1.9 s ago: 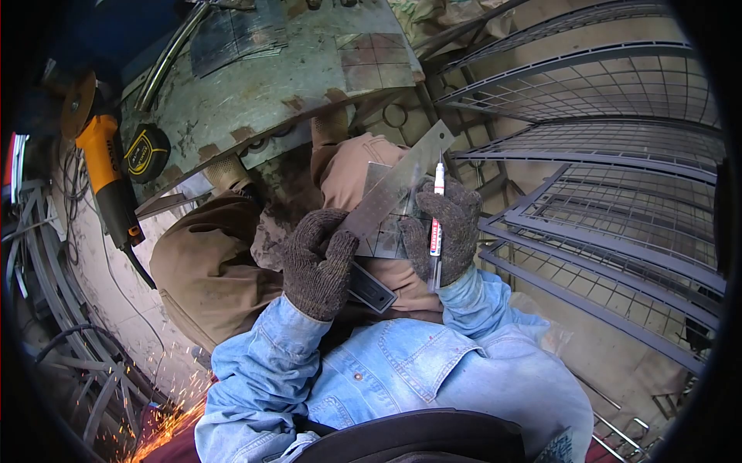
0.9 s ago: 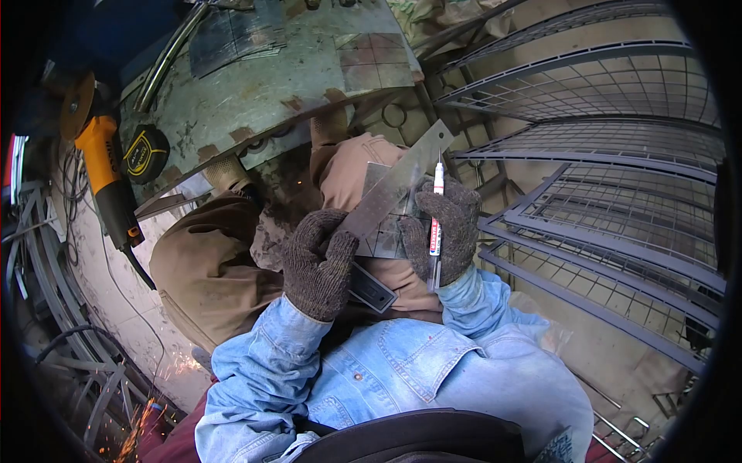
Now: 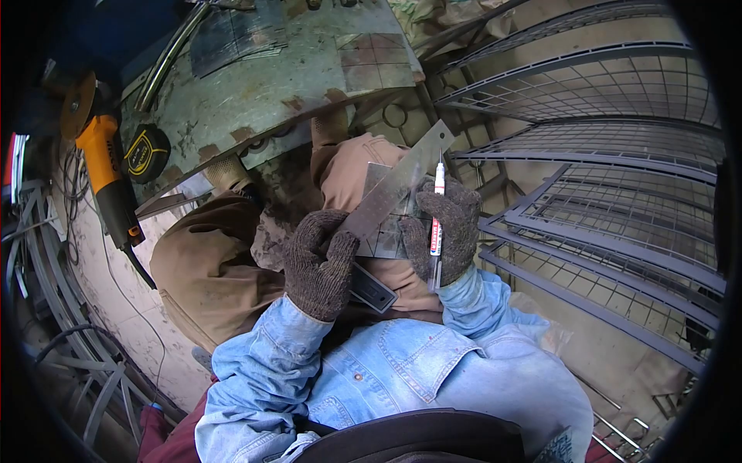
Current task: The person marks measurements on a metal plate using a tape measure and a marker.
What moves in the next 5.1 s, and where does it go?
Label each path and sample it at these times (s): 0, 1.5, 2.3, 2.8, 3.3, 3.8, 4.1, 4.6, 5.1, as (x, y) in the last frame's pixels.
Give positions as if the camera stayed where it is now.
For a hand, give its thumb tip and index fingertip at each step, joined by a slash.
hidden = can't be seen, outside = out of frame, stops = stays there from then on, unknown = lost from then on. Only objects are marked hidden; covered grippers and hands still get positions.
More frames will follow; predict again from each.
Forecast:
steel try square with black handle: (379, 203) (379, 202) (368, 215) (371, 210) (375, 205) (377, 205) (374, 243) (404, 292) (394, 288)
white marker with red label: (436, 225) (444, 225) (431, 170) (437, 151) (458, 125) (491, 188) (462, 183) (478, 122) (435, 19)
square metal plate with scribed lines: (392, 212) (392, 213) (391, 222) (395, 216) (396, 212) (397, 216) (412, 237) (423, 191) (380, 61)
left hand: (351, 234)/(343, 219) (349, 235)/(342, 219) (347, 234)/(339, 217) (349, 234)/(341, 217) (349, 233)/(339, 217) (351, 233)/(343, 216) (349, 260)/(353, 239) (366, 306)/(370, 290) (361, 300)/(364, 283)
right hand: (405, 220)/(420, 195) (417, 216)/(431, 196) (386, 197)/(380, 169) (393, 174)/(388, 160) (418, 139)/(415, 134) (460, 178)/(473, 159) (432, 179)/(447, 144) (440, 134)/(432, 108) (403, 20)/(412, 10)

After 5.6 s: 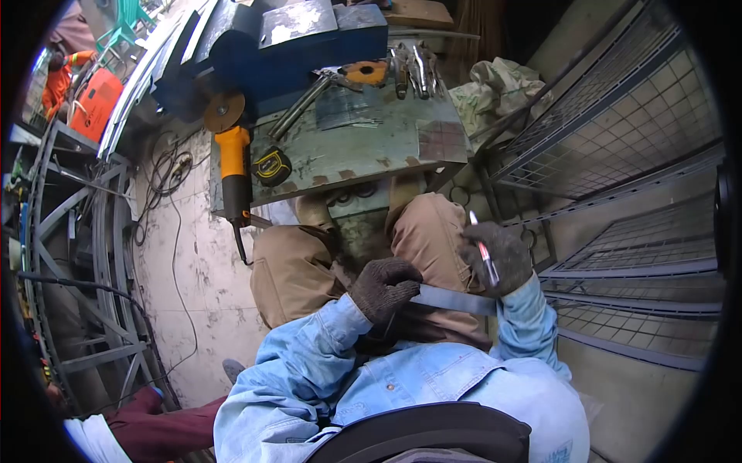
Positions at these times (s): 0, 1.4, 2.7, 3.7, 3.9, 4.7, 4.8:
steel try square with black handle: (434, 297) (416, 259) (419, 262) (432, 267) (428, 257) stops
white marker with red label: (485, 251) (471, 282) (474, 283) (493, 276) (485, 252) (479, 245) (475, 245)
square metal plate with scribed lines: (343, 106) (362, 106) (370, 158) (443, 251) (447, 254) stops
left hand: (413, 289)/(416, 278) (342, 131)/(341, 94) (362, 163)/(357, 143) (409, 263)/(408, 240) (417, 266)/(415, 251) (410, 260)/(400, 248) (409, 258)/(399, 249)
right hand: (468, 247)/(472, 233) (454, 283)/(460, 270) (455, 283)/(467, 264) (475, 271)/(482, 256) (470, 254)/(474, 235) (463, 246)/(469, 222) (461, 247)/(466, 223)

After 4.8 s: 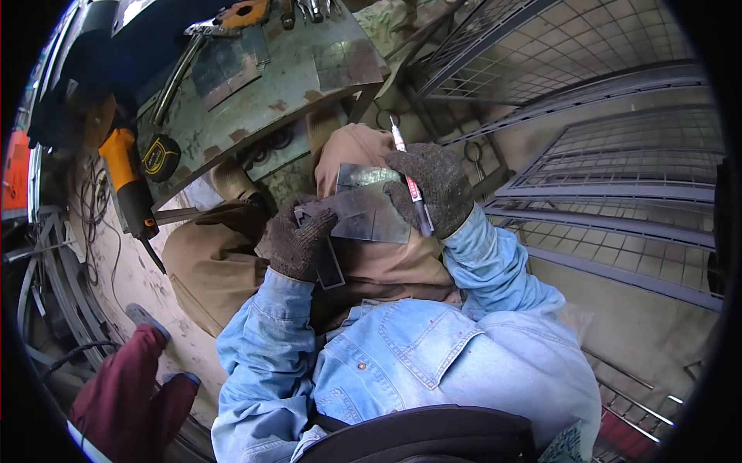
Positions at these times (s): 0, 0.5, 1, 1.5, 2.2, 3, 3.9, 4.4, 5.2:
white marker with red label: (410, 182) (401, 165) (403, 174) (408, 185) stops
left hand: (333, 214)/(320, 205) (327, 204)/(326, 196) (327, 199)/(322, 195) (335, 208)/(327, 203) stops
right hand: (392, 187)/(392, 157) (384, 172)/(382, 146) (390, 170)/(385, 154) (393, 185)/(389, 167) (390, 179)/(387, 163) stops

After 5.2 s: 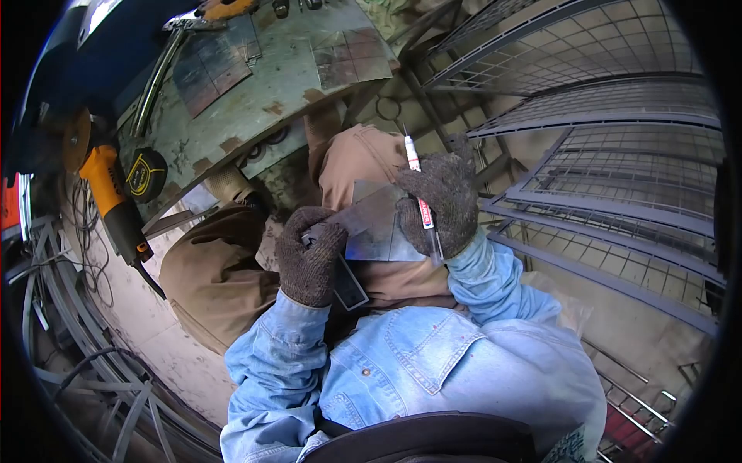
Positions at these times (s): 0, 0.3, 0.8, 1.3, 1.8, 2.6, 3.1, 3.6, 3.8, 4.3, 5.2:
steel try square with black handle: (363, 215) (362, 215) (361, 214) (359, 213) (362, 213) (369, 209) (367, 226) (373, 241) (354, 232) (372, 234) (369, 227)
white marker with red label: (422, 199) (422, 200) (453, 144) (398, 147) (398, 150) (497, 157) (445, 266) (459, 225) (450, 235) (438, 216) (460, 211)
left hand: (342, 227)/(332, 219) (342, 227)/(331, 218) (344, 225)/(332, 217) (342, 227)/(332, 217) (344, 225)/(332, 216) (343, 226)/(334, 217) (341, 244)/(333, 232) (344, 253)/(334, 241) (320, 242)/(313, 228) (349, 253)/(345, 242) (350, 248)/(343, 233)
right hand: (404, 201)/(400, 178) (406, 202)/(403, 179) (409, 169)/(398, 141) (368, 187)/(359, 165) (370, 188)/(363, 170) (462, 151)/(467, 127) (410, 280)/(431, 250) (425, 227)/(441, 201) (423, 235)/(437, 213) (417, 232)/(418, 194) (419, 214)/(441, 184)

